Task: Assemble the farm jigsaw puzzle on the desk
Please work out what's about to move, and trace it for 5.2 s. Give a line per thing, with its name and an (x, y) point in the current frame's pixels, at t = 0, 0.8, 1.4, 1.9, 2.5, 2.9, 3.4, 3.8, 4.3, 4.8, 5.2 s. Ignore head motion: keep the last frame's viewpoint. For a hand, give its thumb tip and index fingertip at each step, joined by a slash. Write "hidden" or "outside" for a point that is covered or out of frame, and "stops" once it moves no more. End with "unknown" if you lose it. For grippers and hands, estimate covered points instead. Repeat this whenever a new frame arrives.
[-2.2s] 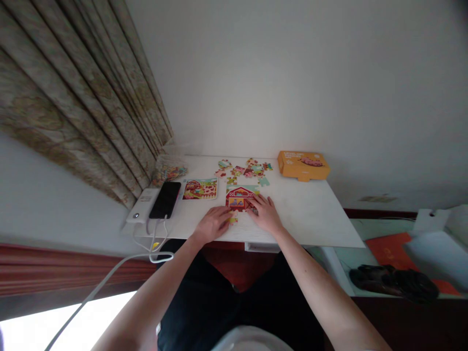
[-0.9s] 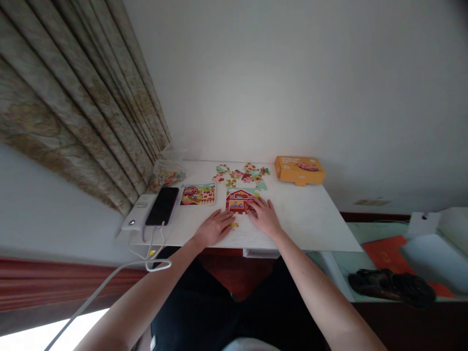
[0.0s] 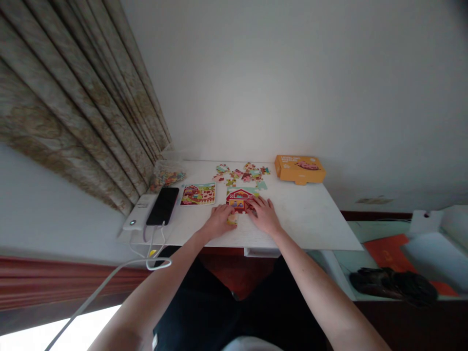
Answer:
dark red and pink corner puzzle piece: hidden hidden hidden hidden (261, 169) (254, 207) (231, 233) (230, 232) (231, 232) (234, 233) (234, 233)
left hand: (234, 225)/(234, 216) (233, 229)/(237, 217) (227, 225)/(234, 218) (229, 226)/(235, 220) (230, 226)/(234, 220) (230, 225)/(234, 214) (226, 221)/(231, 215) (228, 224)/(232, 217) (227, 223)/(232, 217) (234, 232)/(237, 226) (234, 230)/(238, 220)
right hand: (248, 209)/(246, 202) (248, 209)/(246, 202) (250, 196)/(249, 192) (246, 179)/(245, 172) (253, 173)/(255, 170) (255, 207)/(258, 205) (232, 229)/(235, 228) (234, 232)/(234, 228) (234, 233)/(232, 228) (251, 207)/(249, 206) (236, 176)/(235, 172)

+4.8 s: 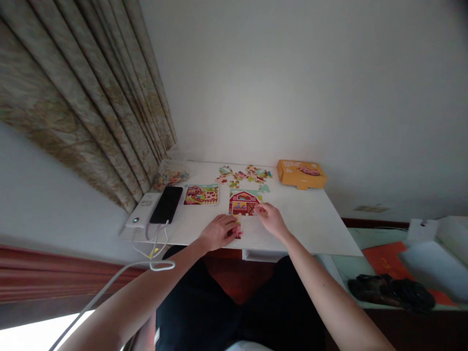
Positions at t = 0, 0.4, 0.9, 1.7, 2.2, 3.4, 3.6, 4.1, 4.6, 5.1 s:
pink pig puzzle piece: hidden hidden hidden (248, 173) (255, 224) (249, 235) stops
left hand: (237, 233)/(240, 227) (237, 232)/(241, 221) (237, 231)/(239, 219) (237, 229)/(240, 220) (235, 232)/(240, 225) (239, 242)/(247, 236) (238, 243)/(248, 237) (238, 242)/(248, 236) (239, 210)/(246, 204) (265, 180)/(261, 169)
right hand: (254, 209)/(252, 209) (240, 178)/(239, 174) unknown

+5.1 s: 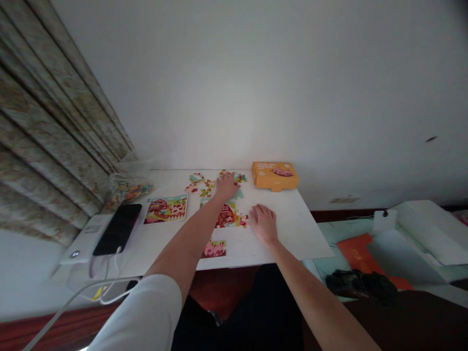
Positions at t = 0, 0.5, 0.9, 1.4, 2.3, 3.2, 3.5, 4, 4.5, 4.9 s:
puzzle piece with farmer's teal overalls: (242, 178) (242, 178) (242, 178) (242, 178) hidden (240, 215) (231, 227) (231, 237) (231, 231) (230, 231)
left hand: (238, 186)/(234, 175) (235, 185)/(236, 180) (242, 197)/(243, 186) (235, 183)/(234, 180) unknown
right hand: (252, 211)/(252, 208) (251, 212)/(251, 208) (251, 212)/(251, 208) (250, 212)/(251, 208) (250, 212)/(251, 208) (252, 211)/(253, 208) (244, 228)/(244, 217) (235, 250)/(231, 242) (235, 240)/(233, 235) (236, 238)/(231, 234)

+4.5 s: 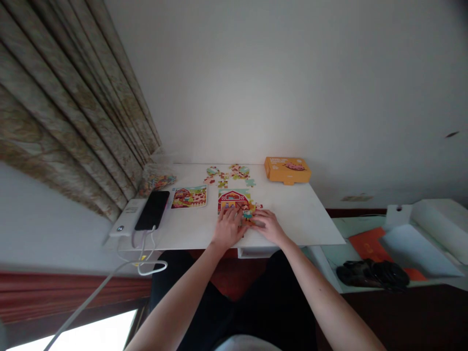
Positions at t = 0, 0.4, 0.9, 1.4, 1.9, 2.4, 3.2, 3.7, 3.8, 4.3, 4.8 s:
pale green puzzle piece: (212, 172) (212, 172) (212, 172) (212, 172) (212, 172) (212, 172) (212, 171) (213, 170) (213, 170) (238, 170) (248, 172)
left hand: (247, 225)/(246, 211) (246, 227)/(246, 216) (246, 227)/(247, 215) (245, 225)/(247, 215) (236, 225)/(238, 215) (224, 227)/(226, 215) (224, 227)/(225, 217) (225, 227)/(226, 217) (225, 227)/(226, 217) (223, 228)/(225, 217) (221, 208)/(225, 202)
right hand: (250, 225)/(249, 221) (252, 224)/(247, 220) (252, 224)/(246, 219) (252, 223)/(246, 219) (252, 223)/(246, 218) (246, 211)/(243, 210) (212, 175)/(213, 169) (212, 174)/(214, 167) (211, 174)/(213, 168) (234, 172)/(237, 167) (265, 188)/(263, 188)

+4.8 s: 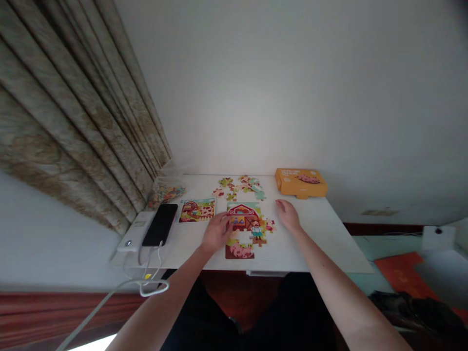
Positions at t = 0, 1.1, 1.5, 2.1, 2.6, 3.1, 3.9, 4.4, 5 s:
red, white and green puzzle piece: hidden hidden hidden (238, 177) (245, 219) (251, 236) (276, 213) (253, 185) (257, 188)
left hand: (230, 223)/(234, 217) (262, 189)/(261, 184) (249, 182)/(249, 180) (242, 180)/(239, 174) (247, 218)/(247, 209) (253, 234)/(255, 224) (240, 236)/(243, 225) (237, 235)/(238, 225) (238, 237)/(239, 226)
right hand: (277, 201)/(274, 201) (271, 202)/(271, 202) (271, 202)/(271, 202) (270, 203)/(271, 202) (273, 201)/(272, 202) (275, 230)/(271, 230) (277, 212)/(279, 208) (252, 186)/(253, 180) (244, 184)/(242, 177)

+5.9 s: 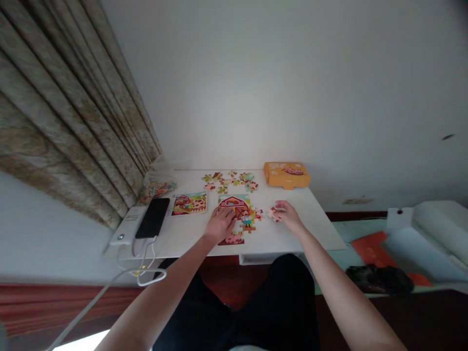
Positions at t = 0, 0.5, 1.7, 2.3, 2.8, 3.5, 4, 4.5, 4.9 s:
red and white fence puzzle piece: (276, 213) (271, 216) (266, 213) stops
left hand: (235, 220)/(239, 215) (263, 226)/(261, 214) (263, 226)/(262, 213) (263, 226)/(261, 213) (264, 226)/(261, 213) (264, 226)/(262, 214) (236, 226)/(238, 215) (223, 232)/(226, 223) (223, 231)/(226, 223)
right hand: (272, 212)/(274, 204) (270, 216)/(267, 213) (268, 212)/(266, 210) (268, 212)/(265, 211) (268, 212)/(265, 211) (268, 212)/(264, 211) (264, 214)/(259, 213) (254, 192)/(255, 187) (251, 188)/(253, 179)

